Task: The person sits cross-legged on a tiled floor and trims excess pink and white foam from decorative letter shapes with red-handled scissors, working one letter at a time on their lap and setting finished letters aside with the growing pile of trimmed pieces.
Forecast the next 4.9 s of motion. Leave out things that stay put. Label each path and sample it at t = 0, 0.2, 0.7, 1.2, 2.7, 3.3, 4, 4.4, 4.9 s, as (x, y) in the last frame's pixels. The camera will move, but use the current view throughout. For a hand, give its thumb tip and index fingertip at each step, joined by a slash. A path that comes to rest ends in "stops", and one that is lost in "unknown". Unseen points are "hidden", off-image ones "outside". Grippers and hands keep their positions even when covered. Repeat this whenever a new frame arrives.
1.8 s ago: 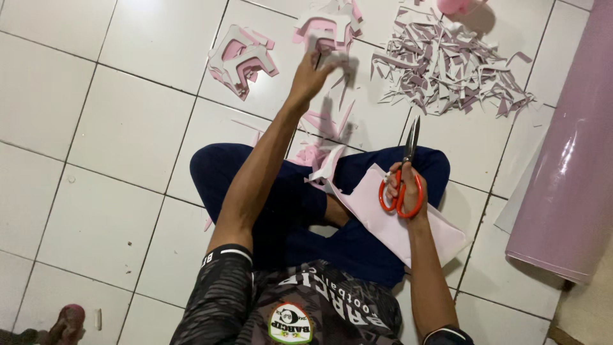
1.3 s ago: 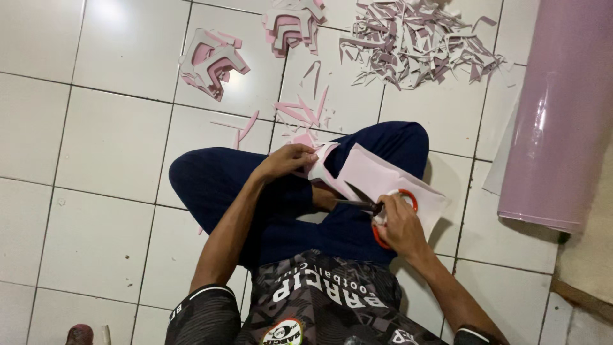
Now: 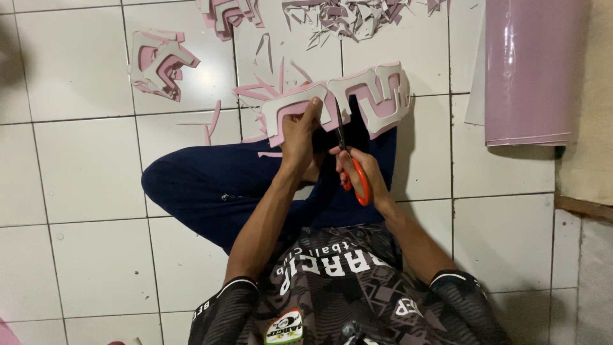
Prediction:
red-handled scissors: (350, 161) (350, 159) (346, 151) (350, 144) (341, 157) (337, 153) (349, 150) (366, 132) (373, 132)
pink foam sheet with white letters: (340, 101) (339, 102) (338, 109) (367, 103) stops
pink and white foam letter: hidden hidden hidden (260, 116) (281, 114) (293, 129) (285, 136) (253, 109) (168, 53)
left hand: (315, 101)/(316, 114) (315, 103)/(316, 118) (316, 115)/(309, 98) (288, 110)/(287, 111) (302, 123)/(294, 115) (292, 112)/(290, 92) (296, 125)/(294, 112) (251, 108)/(254, 106) (183, 53)/(184, 55)
right hand: (343, 154)/(333, 156) (343, 152)/(333, 158) (339, 143)/(329, 153) (342, 139)/(336, 151) (330, 154)/(327, 162) (329, 152)/(326, 161) (343, 149)/(338, 161) (364, 121)/(351, 135) (368, 119)/(358, 136)

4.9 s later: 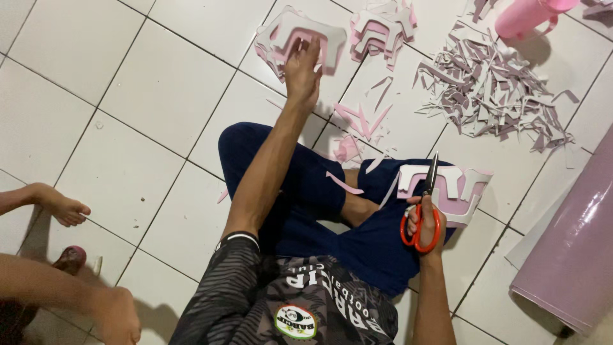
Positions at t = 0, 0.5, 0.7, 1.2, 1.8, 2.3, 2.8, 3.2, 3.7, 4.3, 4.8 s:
red-handled scissors: (425, 209) (426, 207) (432, 210) (435, 213) (442, 213) (400, 218) (408, 218) (412, 217) (426, 234) (482, 251) (448, 243)
pink foam sheet with white letters: (443, 192) (443, 192) (443, 192) (455, 179) (441, 171) (441, 157) (443, 165) (446, 169) (441, 158) (520, 154) (474, 176)
pink and white foam letter: (306, 36) (289, 40) stops
left hand: (318, 45)/(315, 45) (389, 176)/(383, 182) (411, 195)/(409, 203) (423, 176)/(420, 174) (413, 164)/(416, 162) (407, 158)/(406, 151) (413, 170)/(410, 162) (415, 182)/(412, 178) (409, 161)/(410, 161) (468, 168)/(470, 160) (426, 183)/(436, 171)
right hand: (429, 196)/(409, 202) (433, 197)/(411, 201) (447, 203)/(419, 201) (456, 210)/(423, 202) (453, 205)/(438, 192) (399, 215)/(384, 217) (407, 212)/(391, 223) (412, 210)/(395, 220) (430, 231)/(409, 224) (470, 245)/(464, 243) (436, 242)/(436, 241)

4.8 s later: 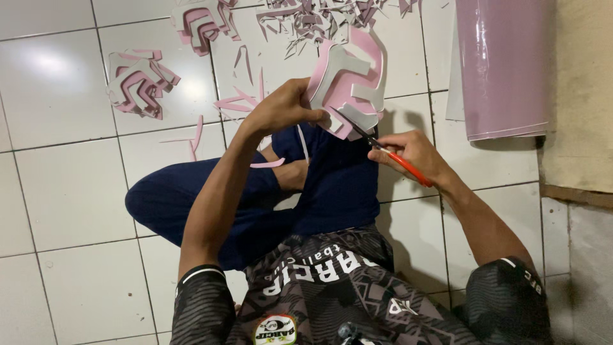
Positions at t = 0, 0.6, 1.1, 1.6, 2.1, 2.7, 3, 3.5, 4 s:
red-handled scissors: (383, 149) (344, 155) (346, 172) (333, 163) (324, 180) (308, 177) (299, 169) (313, 140) (303, 139)
pink foam sheet with white letters: (349, 82) (335, 101) (334, 108) (288, 77) (296, 126) (274, 138) (255, 143) (263, 128) (263, 128)
pink and white foam letter: hidden hidden hidden hidden hidden hidden hidden (210, 99) (223, 87)
left hand: (324, 116)/(328, 99) (314, 121)/(314, 103) (310, 124)/(308, 104) (256, 90)/(259, 79) (281, 132)/(273, 115) (247, 145)/(251, 129) (230, 156)/(232, 140) (204, 127)/(201, 111) (236, 93)/(240, 89)
right hand: (370, 157)/(376, 155) (341, 150)/(328, 156) (332, 155)/(331, 170) (322, 155)/(314, 163) (306, 164)/(300, 171) (300, 181)/(303, 187) (292, 174)/(291, 176) (300, 136)/(301, 146) (293, 135)/(290, 140)

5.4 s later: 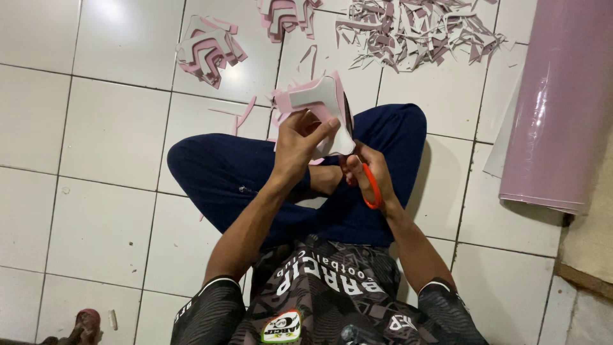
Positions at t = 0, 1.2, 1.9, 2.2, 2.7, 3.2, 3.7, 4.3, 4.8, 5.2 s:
red-handled scissors: (362, 165) (364, 163) (322, 156) (353, 158) (369, 169) (346, 175) (322, 161) (326, 159) (332, 154) (333, 159)
pink foam sheet with white letters: (303, 130) (303, 130) (303, 130) (303, 130) (303, 130) (283, 76) (281, 122) (286, 126) (290, 127) (317, 133)
pink and white foam letter: (318, 110) (310, 131) (201, 130) (251, 74) (205, 54) stops
left hand: (334, 123)/(331, 114) (320, 123)/(321, 103) (203, 129)/(201, 125) (249, 69)/(252, 70) (287, 73)/(271, 81) (279, 80)/(273, 90) (290, 116)/(285, 124) (296, 122)/(291, 130) (292, 124)/(286, 130) (295, 124)/(289, 126)
right hand: (352, 158)/(342, 161) (362, 159)/(354, 169) (319, 148)/(315, 163) (355, 144)/(341, 160) (374, 156)/(356, 170) (338, 166)/(331, 172) (316, 156)/(306, 159) (317, 154)/(311, 164) (324, 148)/(317, 159) (326, 154)/(317, 162)

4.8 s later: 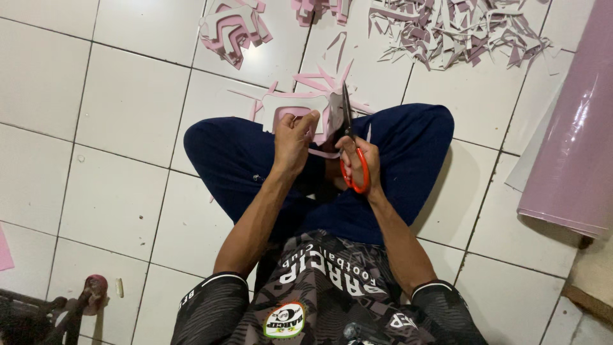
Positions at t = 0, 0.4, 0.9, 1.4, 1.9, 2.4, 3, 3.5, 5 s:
red-handled scissors: (351, 147) (352, 152) (360, 160) (361, 162) (359, 163) (369, 165) (377, 158) (381, 162) (354, 153)
pink foam sheet with white letters: (311, 115) (339, 124) (339, 124) (339, 124) (339, 124) (339, 124) (339, 124) (339, 124) (308, 78)
pink and white foam letter: hidden (293, 102) (301, 99) (313, 117) (325, 134) (311, 143) (216, 8) (228, 28) (228, 28)
left hand: (313, 111)/(306, 117) (318, 112)/(311, 114) (318, 133)/(317, 118) (330, 128)/(327, 124) (325, 116)/(325, 98) (320, 131)/(323, 113) (191, 23)/(206, 10) (307, 92)/(300, 78) (322, 98)/(322, 90)
right hand: (344, 141)/(335, 151) (346, 147)/(335, 154) (353, 161)/(341, 162) (353, 159)/(352, 174) (353, 156)/(345, 169) (360, 161)/(352, 166) (373, 151)/(361, 155) (378, 154)/(366, 160) (348, 149)/(336, 145)

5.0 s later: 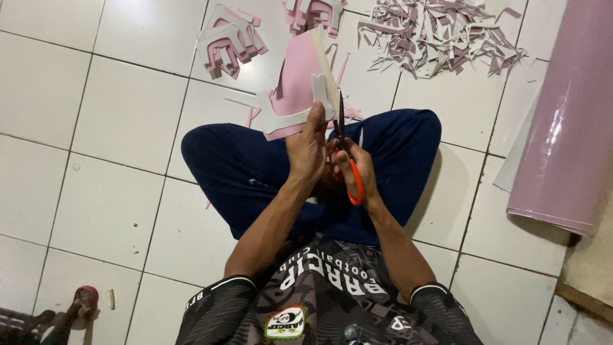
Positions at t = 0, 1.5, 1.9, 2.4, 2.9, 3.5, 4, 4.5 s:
red-handled scissors: (347, 158) (362, 167) (364, 179) (352, 176) (354, 188) (349, 184) (350, 190) (354, 187)
pink foam sheet with white letters: (302, 88) (324, 101) (326, 120) (325, 111) (327, 126) (319, 117) (326, 120) (314, 129)
left hand: (315, 107)/(315, 100) (305, 123)/(310, 112) (304, 139)/(313, 130) (307, 127)/(307, 109) (315, 132)/(317, 118) (292, 112)/(297, 99) (320, 134)/(314, 112) (299, 136)/(303, 120)
right hand: (341, 154)/(330, 152) (358, 168)/(351, 175) (353, 183)/(358, 185) (350, 172)/(336, 177) (338, 171)/(336, 181) (336, 178)/(333, 183) (334, 169)/(331, 180) (342, 183)/(336, 187)

